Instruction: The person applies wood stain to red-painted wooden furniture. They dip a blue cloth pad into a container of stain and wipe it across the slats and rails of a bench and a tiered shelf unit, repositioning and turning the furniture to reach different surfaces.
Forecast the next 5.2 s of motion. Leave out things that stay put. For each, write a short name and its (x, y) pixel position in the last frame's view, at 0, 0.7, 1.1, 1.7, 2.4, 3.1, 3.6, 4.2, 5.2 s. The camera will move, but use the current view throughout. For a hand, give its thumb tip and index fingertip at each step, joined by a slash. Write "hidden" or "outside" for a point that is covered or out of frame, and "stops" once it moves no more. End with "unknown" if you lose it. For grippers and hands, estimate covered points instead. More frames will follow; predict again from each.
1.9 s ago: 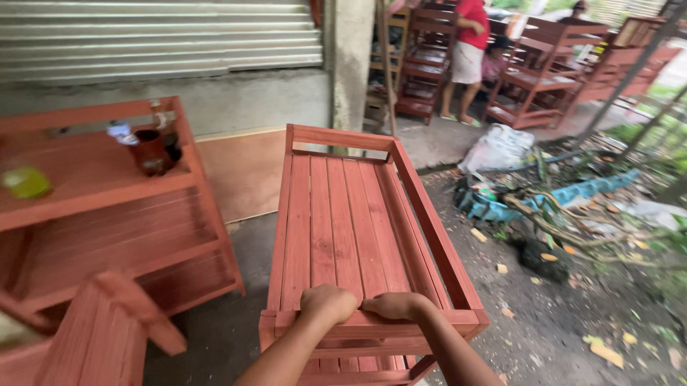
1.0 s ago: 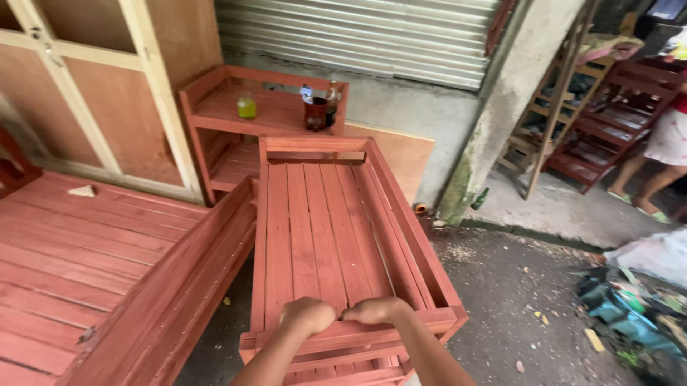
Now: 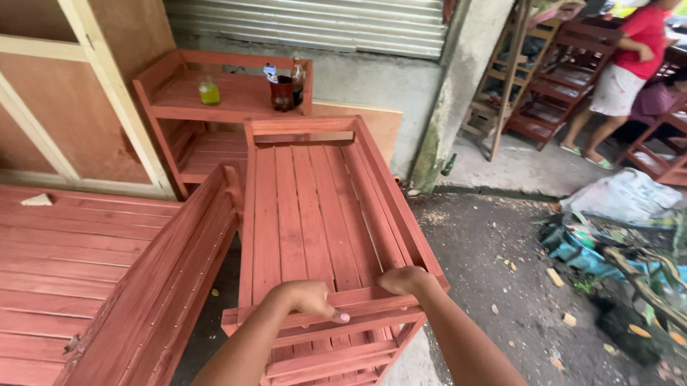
red wooden tiered shelf unit: (322, 247) (393, 261) (389, 262) (396, 275) (400, 274) (398, 270) (401, 283) (401, 275) (401, 275)
left hand: (342, 324)/(326, 315) (394, 368)/(385, 331) (411, 373)/(395, 341) outside/(408, 370) (432, 356)/(413, 345) (431, 356)/(411, 349) outside/(456, 372) outside (326, 287)/(335, 265)
right hand: (385, 283)/(390, 278) (449, 360)/(446, 363) (462, 346)/(460, 353) (470, 352)/(473, 365) (464, 356)/(476, 346) (459, 358)/(477, 341) outside/(475, 373) outside (364, 282)/(390, 270)

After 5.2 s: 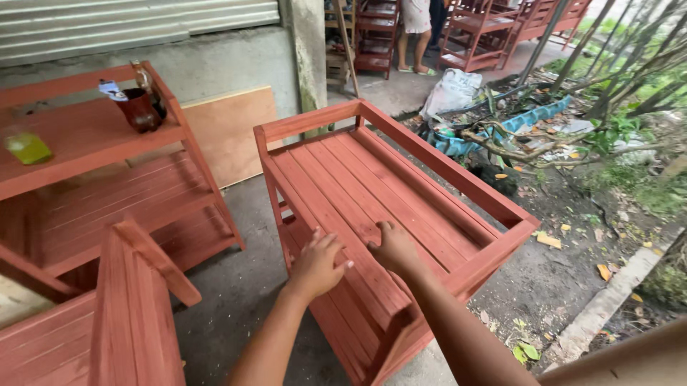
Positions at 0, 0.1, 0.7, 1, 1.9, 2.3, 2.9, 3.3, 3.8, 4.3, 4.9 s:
red wooden tiered shelf unit: (376, 225) (376, 225) (376, 225) (376, 225) (376, 225) (376, 225) (366, 218) (359, 215) (363, 225) (351, 224) (372, 211)
left hand: (349, 266)/(343, 244) (354, 249)/(347, 226) (347, 200)/(350, 184) (335, 183)/(343, 171) (334, 145)/(344, 144) (361, 148)/(371, 150) (369, 142)/(377, 147) (382, 133)/(387, 139) (399, 150)/(402, 158) (409, 170)/(417, 180) (415, 169)/(415, 184)
right hand: (368, 244)/(380, 222) (369, 234)/(382, 213) (363, 196)/(380, 181) (361, 187)/(379, 179) (372, 165)/(387, 176) (364, 175)/(378, 179) (369, 165)/(379, 172) (386, 166)/(397, 180) (393, 168)/(402, 186) (397, 174)/(397, 194) (412, 170)/(395, 170)

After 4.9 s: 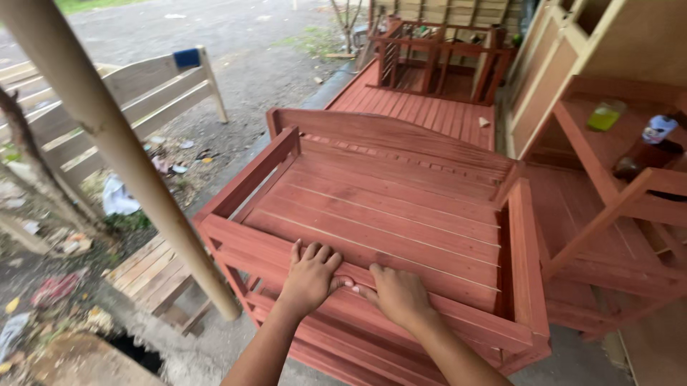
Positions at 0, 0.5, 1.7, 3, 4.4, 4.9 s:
red wooden tiered shelf unit: (370, 252) (372, 248) (395, 196) (375, 184) (371, 187) (371, 187)
dark red plastic stain cup: (639, 161) (639, 161) (639, 161) (639, 161) (652, 152) (634, 156)
blue rolled cloth pad: (658, 130) (658, 130) (658, 130) (658, 130) (658, 130) (643, 132)
left hand: (353, 281)/(339, 257) (372, 240)/(356, 223) (418, 117)/(404, 119) (466, 152)/(459, 146) outside/(642, 120) (661, 160)/(633, 130)
right hand: (357, 290)/(378, 277) (375, 249)/(392, 232) (415, 129)/(433, 131) (468, 149)/(475, 155) (646, 189)/(667, 181) (640, 190)/(663, 181)

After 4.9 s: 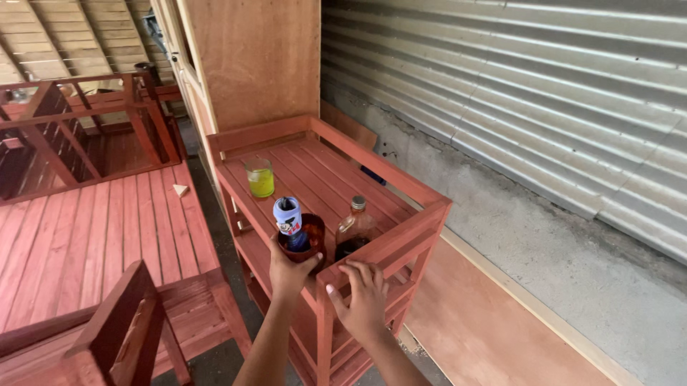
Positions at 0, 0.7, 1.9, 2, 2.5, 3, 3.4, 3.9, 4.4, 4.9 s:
dark red plastic stain cup: (304, 240) outside outside outside outside outside outside outside outside outside
blue rolled cloth pad: (290, 222) (220, 383) outside outside outside outside outside outside outside outside
left hand: (325, 248)/(280, 220) outside/(218, 366) outside outside outside outside outside outside outside outside
right hand: (330, 290)/(342, 266) outside/(261, 359) outside outside outside outside outside outside outside outside

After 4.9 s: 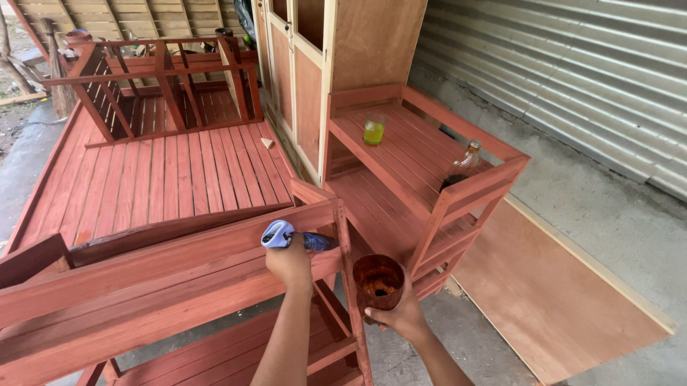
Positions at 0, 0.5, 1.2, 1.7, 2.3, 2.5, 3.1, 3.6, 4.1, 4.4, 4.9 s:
dark red plastic stain cup: (378, 285) (371, 282) (307, 300) (247, 314) (187, 337) (174, 342) (172, 338) (175, 337) (214, 332) (237, 336) (319, 326)
blue rolled cloth pad: (292, 237) (294, 233) (215, 253) (101, 284) outside outside (52, 340) (49, 340) (13, 317) (114, 279) (296, 226)
left hand: (297, 226)/(289, 224) (298, 227)/(290, 221) (219, 251)/(211, 247) (109, 277)/(94, 282) outside outside (63, 340)/(66, 326) (69, 343)/(79, 329) (13, 320)/(11, 309) (120, 284)/(115, 276) (295, 233)/(291, 219)
right hand: (367, 310)/(391, 261) (363, 306)/(385, 261) (297, 333)/(315, 275) (238, 349)/(255, 283) (182, 379)/(193, 304) outside/(181, 310) (165, 374)/(179, 306) (169, 373)/(180, 303) (207, 366)/(220, 300) (233, 372)/(245, 306) (311, 356)/(324, 298)

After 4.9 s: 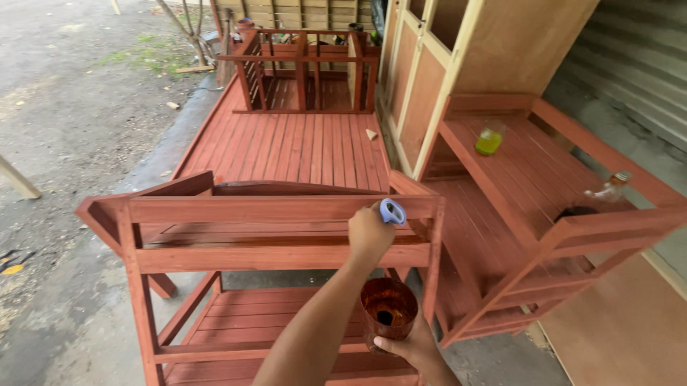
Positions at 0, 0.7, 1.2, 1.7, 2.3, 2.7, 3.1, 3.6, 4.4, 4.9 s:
dark red plastic stain cup: (389, 311) (444, 330) (462, 348) (466, 346) (472, 350) (465, 353) (467, 359) (467, 359) (428, 385) outside
blue rolled cloth pad: (392, 212) (335, 269) (373, 314) (392, 294) (390, 303) (387, 331) (402, 315) (393, 302) (368, 317) (277, 323)
left hand: (390, 218)/(389, 204) (333, 267)/(328, 263) (364, 309)/(372, 305) (388, 284)/(388, 284) (389, 295)/(387, 294) (393, 324)/(390, 320) (407, 301)/(401, 294) (401, 295)/(398, 292) (373, 309)/(367, 305) (281, 319)/(275, 316)
right hand: (376, 335)/(399, 289) (431, 349)/(451, 313) (446, 357)/(469, 335) (452, 363)/(476, 331) (457, 365)/(480, 333) (451, 369)/(474, 335) (451, 375)/(471, 341) (452, 373)/(475, 340) outside/(433, 369) outside/(371, 371)

